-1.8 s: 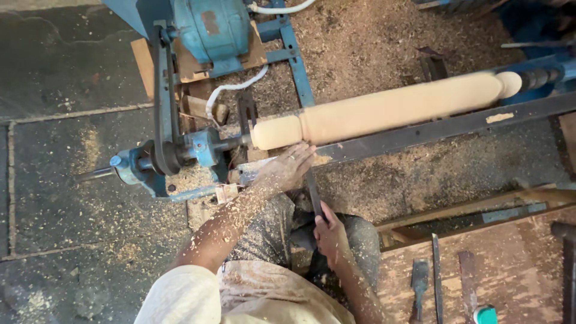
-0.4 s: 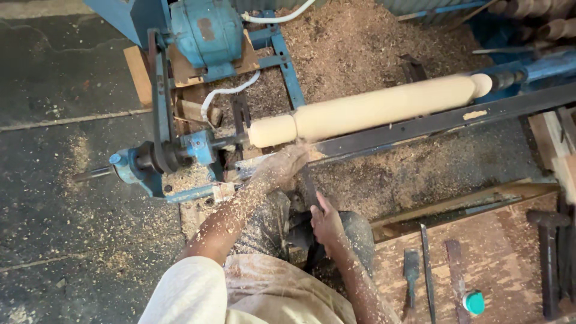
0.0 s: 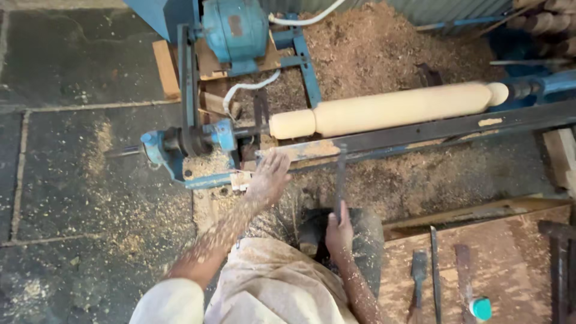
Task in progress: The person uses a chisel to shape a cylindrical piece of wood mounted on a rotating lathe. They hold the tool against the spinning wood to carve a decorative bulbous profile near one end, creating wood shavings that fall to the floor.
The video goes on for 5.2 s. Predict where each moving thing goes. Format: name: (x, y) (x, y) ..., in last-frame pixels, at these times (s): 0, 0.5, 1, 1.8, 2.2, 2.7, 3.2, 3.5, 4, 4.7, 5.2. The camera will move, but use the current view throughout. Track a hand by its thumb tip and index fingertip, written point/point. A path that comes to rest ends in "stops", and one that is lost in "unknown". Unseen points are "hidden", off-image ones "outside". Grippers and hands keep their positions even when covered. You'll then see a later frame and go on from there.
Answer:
long flat metal turning chisel: (340, 187) (333, 184) (321, 191) (321, 185) (320, 183) (314, 186) (313, 186) (310, 184) (311, 184) (321, 207) (299, 196)
left hand: (291, 180)/(289, 158) (333, 190)/(335, 190) (306, 171)/(321, 160) (309, 164)/(320, 152) (314, 165)/(320, 150) (314, 161)/(320, 150) (312, 163)/(316, 153) (314, 162)/(317, 151) (315, 162)/(318, 153) (315, 216)/(320, 195) (285, 176)/(298, 163)
right hand: (333, 212)/(343, 198) (333, 214)/(345, 196) (326, 212)/(324, 200) (322, 205)/(327, 191) (324, 206)/(327, 191) (313, 208)/(318, 194) (310, 207)/(316, 193) (307, 208)/(315, 195) (310, 206)/(314, 190) (330, 229)/(333, 207) (302, 218)/(303, 202)

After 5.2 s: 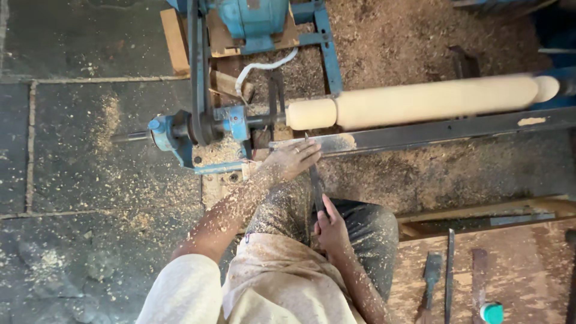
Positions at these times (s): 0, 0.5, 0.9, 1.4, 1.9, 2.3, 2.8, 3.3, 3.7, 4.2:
long flat metal turning chisel: (317, 189) (316, 185) (320, 185) (317, 183) (317, 184) (321, 182) (316, 184) (314, 183) (329, 183) (322, 184)
right hand: (318, 212)/(321, 195) (317, 209)/(319, 193) (324, 214)/(328, 197) (322, 211)/(324, 194) (320, 210)/(325, 193) (327, 207)/(328, 190) (319, 208)/(322, 191) (316, 209)/(319, 193) (338, 205)/(337, 187) (324, 209)/(325, 189)

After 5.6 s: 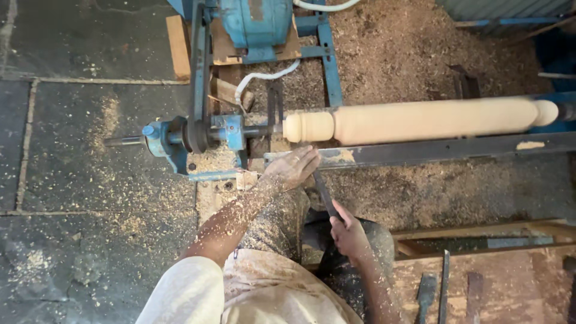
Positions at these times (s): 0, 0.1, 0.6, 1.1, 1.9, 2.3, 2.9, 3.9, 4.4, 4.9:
long flat metal turning chisel: (325, 193) (322, 195) (312, 196) (319, 195) (318, 195) (312, 196) (321, 200) (333, 189) (325, 194) (325, 196)
left hand: (305, 173)/(316, 156) (306, 171)/(316, 156) (311, 170)/(319, 156) (305, 171)/(318, 158) (305, 170)/(316, 156) (309, 164)/(325, 157) (310, 173)/(322, 161) (332, 190)/(329, 200) (311, 173)/(328, 162) (311, 171)/(325, 159)
right hand: (331, 221)/(333, 203) (328, 222)/(329, 204) (307, 223)/(315, 207) (322, 223)/(326, 204) (321, 221)/(325, 204) (308, 220)/(315, 203) (321, 226)/(327, 207) (331, 223)/(326, 222) (325, 221)/(330, 206) (326, 221)/(332, 203)

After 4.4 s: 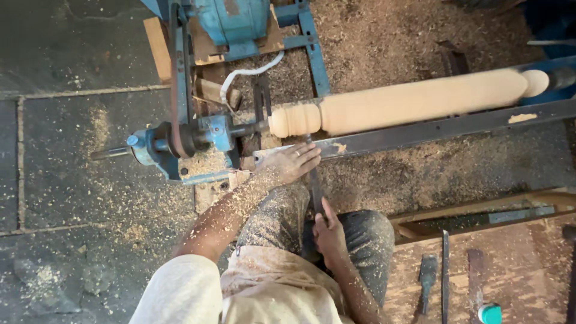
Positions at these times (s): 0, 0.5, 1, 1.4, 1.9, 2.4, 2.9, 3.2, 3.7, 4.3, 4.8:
long flat metal turning chisel: (316, 189) (316, 191) (317, 190) (316, 188) (316, 187) (318, 189) (323, 187) (323, 185) (328, 184) (312, 188) (315, 189)
left hand: (300, 169)/(316, 156) (300, 167)/(312, 154) (303, 171)/(316, 151) (262, 178)/(293, 161) (258, 177)/(285, 159) (253, 176)/(295, 146) (307, 186)/(315, 155) (305, 174)/(315, 152) (302, 167)/(314, 150) stops
right hand: (317, 216)/(322, 201) (318, 217)/(323, 198) (322, 216)/(325, 198) (322, 214)/(324, 196) (322, 211)/(323, 193) (325, 212)/(325, 193) (328, 207)/(326, 188) (331, 207)/(330, 188) (335, 204)/(335, 183) (312, 216)/(318, 200) (318, 215)/(322, 196)

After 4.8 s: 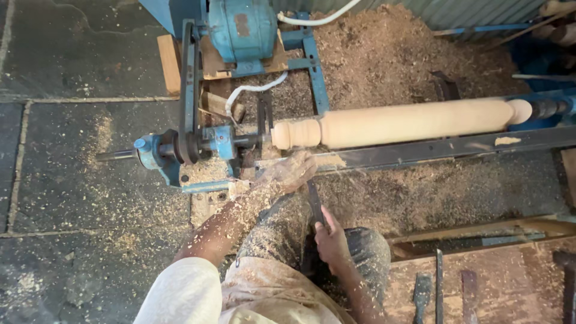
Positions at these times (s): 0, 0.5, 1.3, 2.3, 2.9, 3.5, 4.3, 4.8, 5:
long flat metal turning chisel: (315, 201) (317, 198) (319, 196) (321, 193) (332, 197) (317, 193) (312, 198) (315, 198) (317, 200)
left hand: (302, 175)/(314, 164) (299, 173)/(313, 163) (297, 171)/(312, 160) (300, 173)/(309, 159) (278, 169)/(281, 158) (282, 174)/(280, 167) (300, 178)/(316, 166) (298, 176)/(309, 165) (303, 175)/(310, 164)
right hand: (317, 226)/(321, 208) (319, 224)/(321, 205) (324, 219)/(324, 201) (330, 215)/(329, 196) (342, 218)/(343, 199) (316, 224)/(315, 212) (311, 222)/(316, 206) (317, 221)/(318, 202) (323, 221)/(324, 202)

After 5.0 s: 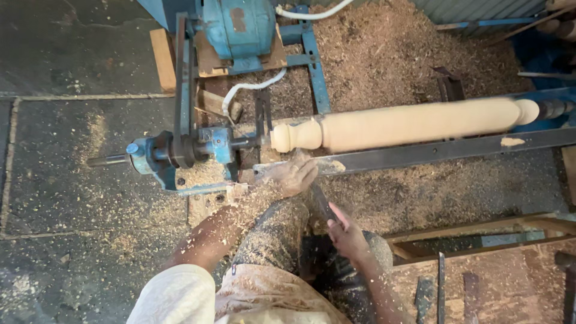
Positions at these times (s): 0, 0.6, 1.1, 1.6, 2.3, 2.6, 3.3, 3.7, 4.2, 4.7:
right hand: (328, 224)/(329, 204) (326, 224)/(330, 206) (322, 226)/(327, 210) (322, 223)/(326, 206) (323, 222)/(328, 204) (317, 223)/(320, 205) (317, 223)/(322, 206) (333, 223)/(335, 204) (316, 225)/(322, 207) (312, 222)/(318, 204)

